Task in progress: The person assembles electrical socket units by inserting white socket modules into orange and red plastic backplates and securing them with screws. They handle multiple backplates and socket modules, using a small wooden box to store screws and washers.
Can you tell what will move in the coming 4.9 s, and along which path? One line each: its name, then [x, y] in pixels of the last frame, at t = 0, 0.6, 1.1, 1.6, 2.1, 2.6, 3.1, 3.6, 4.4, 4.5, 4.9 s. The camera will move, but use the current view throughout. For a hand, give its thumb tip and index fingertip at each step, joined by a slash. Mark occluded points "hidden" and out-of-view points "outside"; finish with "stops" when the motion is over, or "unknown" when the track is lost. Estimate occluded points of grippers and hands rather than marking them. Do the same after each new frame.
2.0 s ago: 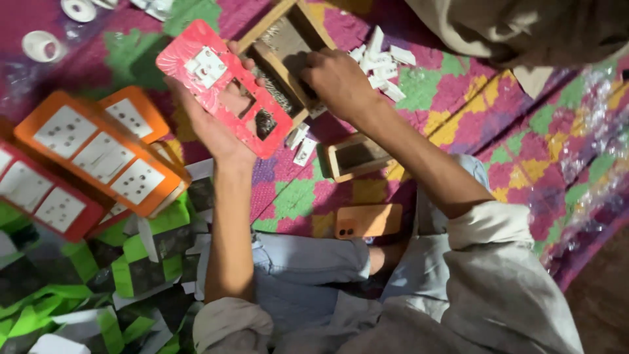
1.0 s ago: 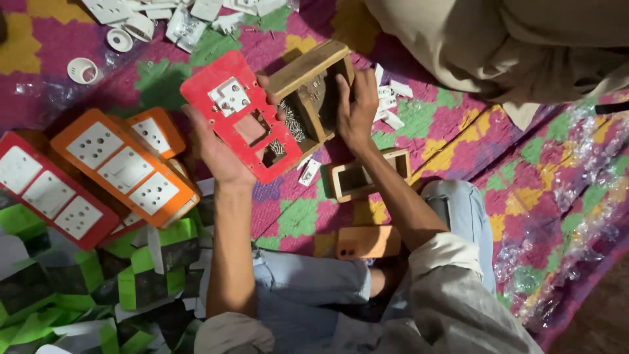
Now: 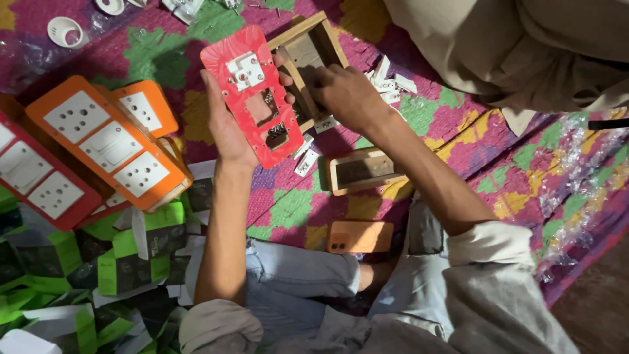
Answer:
red plastic backplate with white socket: [253, 96] [254, 95] [255, 95] [255, 94] [261, 96] [350, 167] [352, 172] [351, 169] [350, 165] stops
left hand: [198, 74]/[259, 48] [204, 71]/[267, 48] [204, 72]/[266, 46] [204, 71]/[262, 44] [212, 71]/[272, 47] [334, 131]/[370, 138] [334, 137]/[368, 144] [338, 135]/[367, 139] [330, 131]/[366, 139] stops
right hand: [325, 98]/[313, 92] [326, 98]/[323, 93] [331, 95]/[330, 89] [339, 87]/[338, 85] [336, 95]/[334, 84] [390, 157]/[399, 151] [380, 157]/[382, 149] [377, 155]/[380, 148] [384, 150]/[388, 143] [377, 152]/[381, 143] [365, 151]/[367, 146]

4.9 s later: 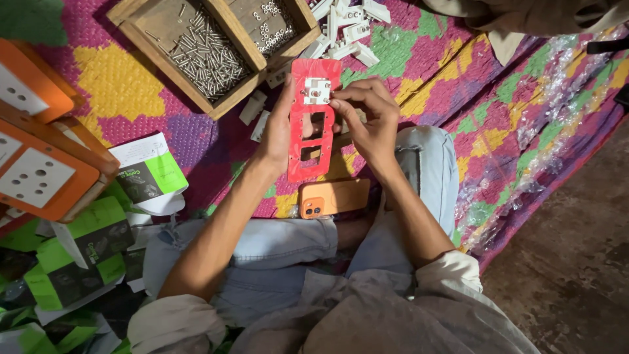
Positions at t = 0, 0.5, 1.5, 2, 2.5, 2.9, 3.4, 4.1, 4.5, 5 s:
left hand: [285, 78]/[331, 88] [289, 80]/[329, 86] [290, 80]/[332, 90] [290, 82]/[334, 89] [272, 71]/[317, 78] [271, 73]/[316, 78] [270, 69]/[323, 69] [267, 69]/[320, 72] [267, 70]/[319, 72] [263, 69]/[320, 66]
right hand: [334, 102]/[335, 94] [347, 97]/[350, 93] [337, 100]/[337, 90] [333, 99]/[346, 93] [325, 111]/[335, 91] [326, 112]/[331, 96] [324, 110]/[334, 95] [323, 114]/[337, 98] [322, 115]/[333, 93] [321, 126]/[337, 105]

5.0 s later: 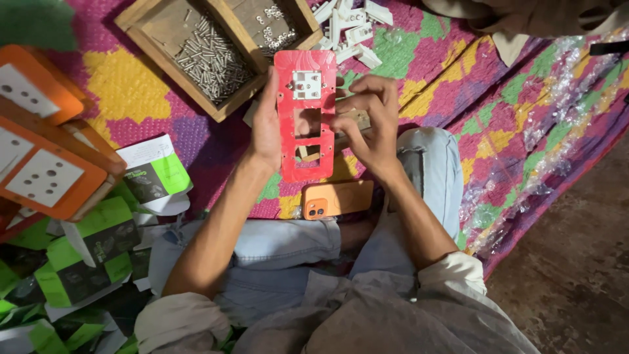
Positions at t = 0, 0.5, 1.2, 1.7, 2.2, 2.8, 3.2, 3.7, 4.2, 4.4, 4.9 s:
red plastic backplate with white socket: [306, 115] [353, 91] [358, 132] [343, 168] [325, 117] [336, 92] [336, 89] [364, 96] [365, 104] [366, 102] [343, 108]
white switch module: hidden hidden hidden [322, 66] [359, 111] [334, 97] [330, 92] [344, 98] [355, 102] [350, 104] [335, 110]
left hand: [267, 72]/[323, 68] [289, 71]/[297, 32] [352, 125]/[351, 112] [347, 158]/[345, 141] [319, 108]/[318, 96] [314, 96]/[302, 86] [327, 99]/[305, 89] [342, 97]/[332, 93] [345, 106]/[334, 98] [342, 108]/[328, 89] [334, 113]/[314, 96]
right hand: [324, 128]/[340, 107] [385, 110]/[387, 87] [384, 62]/[386, 49] [334, 74]/[328, 51] [355, 118]/[375, 103] [330, 109]/[349, 107] [329, 108]/[348, 110] [248, 84]/[227, 66] [230, 72]/[222, 57] [235, 61]/[242, 58] [384, 90]/[380, 86]

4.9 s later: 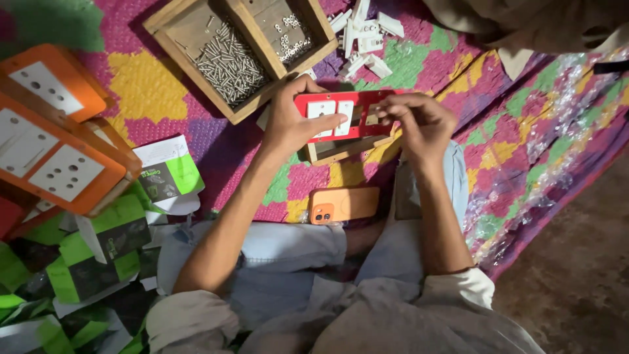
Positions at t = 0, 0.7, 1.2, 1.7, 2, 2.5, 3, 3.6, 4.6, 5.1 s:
red plastic backplate with white socket: [352, 115] [344, 113] [346, 110] [342, 113] [343, 115] [334, 108] [343, 102] [344, 90] [354, 135] [346, 200]
white switch module: [344, 117] [347, 115] [348, 111] [349, 112] [350, 113] [346, 106] [352, 103] [353, 92] [364, 138] [354, 204]
left hand: [343, 120]/[324, 103] [343, 118]/[324, 104] [346, 122]/[327, 106] [344, 123]/[329, 110] [344, 123]/[328, 112] [341, 119]/[327, 104] [349, 118]/[332, 101] [347, 107]/[333, 89] [359, 150]/[346, 126] [354, 218]/[336, 200]
right hand: [392, 99]/[389, 95] [349, 116]/[357, 108] [343, 119]/[356, 107] [341, 122]/[352, 99] [342, 123]/[353, 103] [346, 116]/[351, 91] [352, 109]/[354, 91] [354, 98]/[355, 81] [365, 132]/[366, 117] [359, 191]/[363, 177]

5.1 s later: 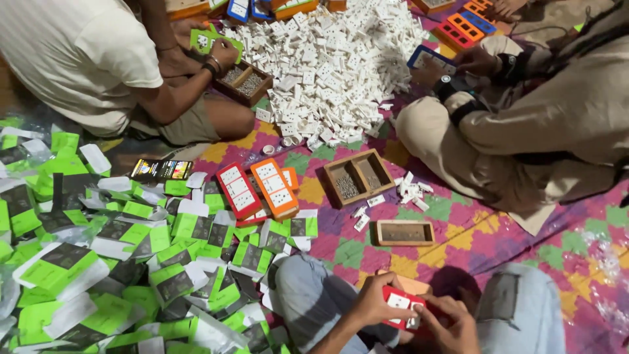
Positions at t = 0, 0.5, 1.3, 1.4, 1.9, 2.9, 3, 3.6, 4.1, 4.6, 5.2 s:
red plastic backplate with white socket: [408, 310] [463, 303] [488, 341] [473, 344] [437, 334] outside outside outside [374, 248] [381, 226] [397, 228]
white switch module: [415, 316] [465, 305] outside outside [423, 351] outside outside outside [383, 262] [381, 228] [400, 243]
left hand: [413, 316]/[397, 296] [473, 320]/[449, 289] [459, 348]/outside [449, 347]/[467, 349] [423, 349]/[425, 339] outside outside outside [370, 273]/[375, 255] [364, 228]/[380, 222] [389, 241]/[396, 241]
right hand: [422, 313]/[425, 299] [503, 321]/[497, 288] [497, 334]/[487, 302] [484, 339]/[474, 307] [531, 288]/[543, 274] outside outside outside outside [518, 316]/[520, 307] [420, 243]/[415, 241]

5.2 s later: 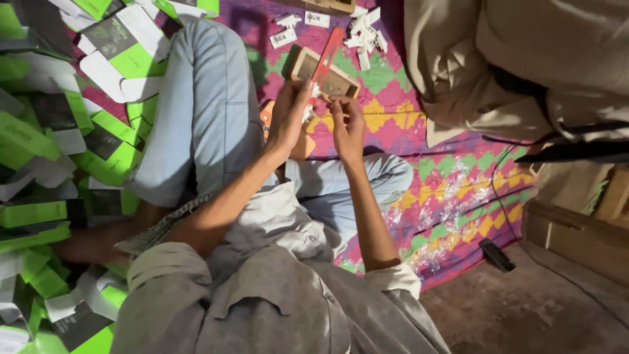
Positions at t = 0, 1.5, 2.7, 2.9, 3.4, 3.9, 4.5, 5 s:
red plastic backplate with white socket: [321, 71] [280, 65] [281, 58] [282, 54] [277, 52] [270, 54] [294, 61] [304, 63]
two-compartment wooden screw box: [324, 4] hidden outside [323, 11] [346, 26] [336, 86] stops
white switch module: [314, 89] [277, 59] [283, 70] [283, 68] [279, 64] [273, 63] [293, 68] [302, 72]
left hand: [304, 81]/[312, 86] [254, 56]/[285, 53] [260, 61]/[290, 63] [261, 59]/[293, 64] [255, 54]/[288, 62] [250, 56]/[278, 55] [270, 56]/[301, 59] [280, 58]/[309, 60]
right hand: [335, 101]/[332, 97] [295, 153]/[299, 147] [326, 35]/[325, 25] [325, 55]/[323, 42] [356, 77]/[355, 64] [338, 129]/[338, 119] [348, 105]/[344, 99] [351, 98]/[352, 96]

